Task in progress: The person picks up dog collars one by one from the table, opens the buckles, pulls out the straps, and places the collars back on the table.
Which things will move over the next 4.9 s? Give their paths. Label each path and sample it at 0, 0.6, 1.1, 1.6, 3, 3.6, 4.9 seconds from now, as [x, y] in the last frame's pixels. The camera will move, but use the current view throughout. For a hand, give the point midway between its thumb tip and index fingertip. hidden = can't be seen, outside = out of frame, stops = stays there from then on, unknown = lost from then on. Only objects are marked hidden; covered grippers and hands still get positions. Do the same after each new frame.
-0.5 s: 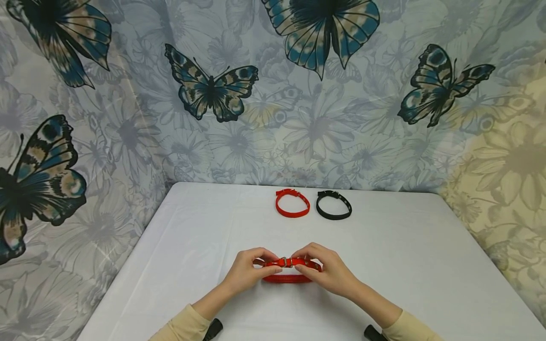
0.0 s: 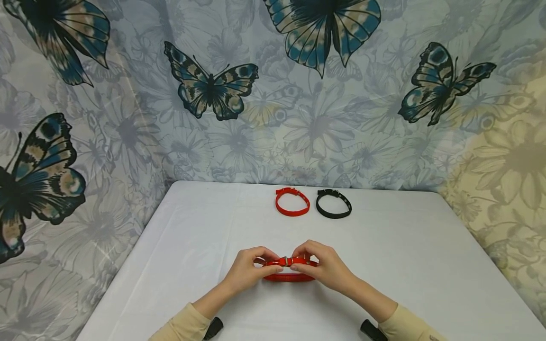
red dog collar: [288, 278] [289, 278] [289, 277] [290, 277] [295, 247] [303, 229] [303, 226]
left hand: [289, 266] [286, 265] [286, 265] [280, 262] [257, 225] [257, 216] [252, 223]
right hand: [300, 264] [303, 265] [304, 264] [313, 260] [359, 225] [370, 218] [371, 229]

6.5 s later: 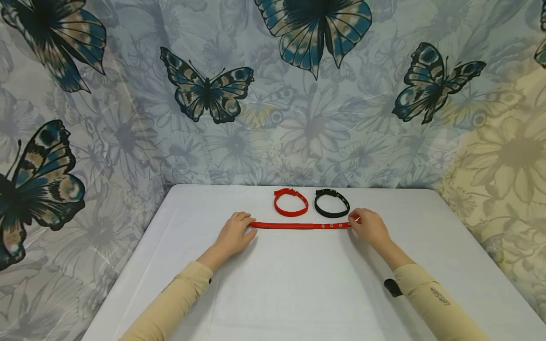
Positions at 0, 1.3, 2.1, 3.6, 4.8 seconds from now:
red dog collar: [291, 213] [291, 213] [290, 214] [287, 233] [291, 277]
left hand: [263, 226] [281, 205] [284, 205] [280, 223] [279, 271]
right hand: [359, 220] [318, 209] [314, 206] [312, 222] [315, 271]

